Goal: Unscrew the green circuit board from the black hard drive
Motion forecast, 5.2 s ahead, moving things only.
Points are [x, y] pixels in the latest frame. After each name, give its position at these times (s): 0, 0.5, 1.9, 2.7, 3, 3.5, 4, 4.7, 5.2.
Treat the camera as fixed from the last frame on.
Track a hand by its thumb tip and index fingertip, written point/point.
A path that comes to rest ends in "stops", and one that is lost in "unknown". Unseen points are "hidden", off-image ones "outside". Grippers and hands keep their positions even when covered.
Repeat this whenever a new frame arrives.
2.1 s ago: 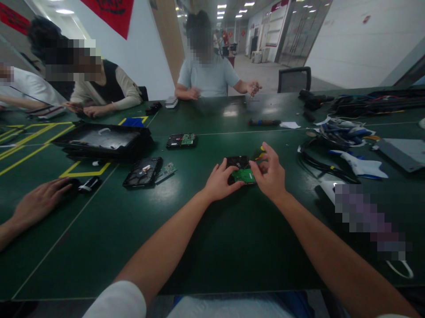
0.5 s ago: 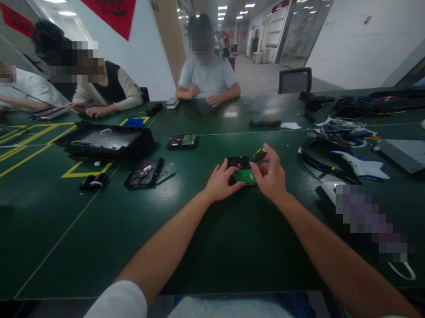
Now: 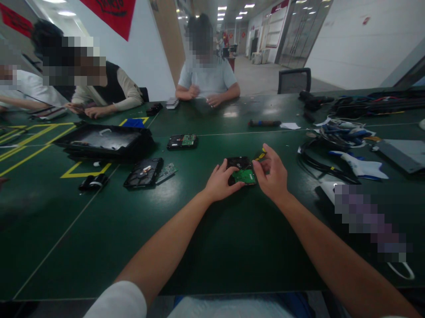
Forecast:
right hand: [256, 163]/[264, 144] [263, 158]/[266, 147] [261, 161]/[262, 148] [260, 161]/[266, 148] [261, 162]/[266, 148] [260, 162]/[266, 149] stops

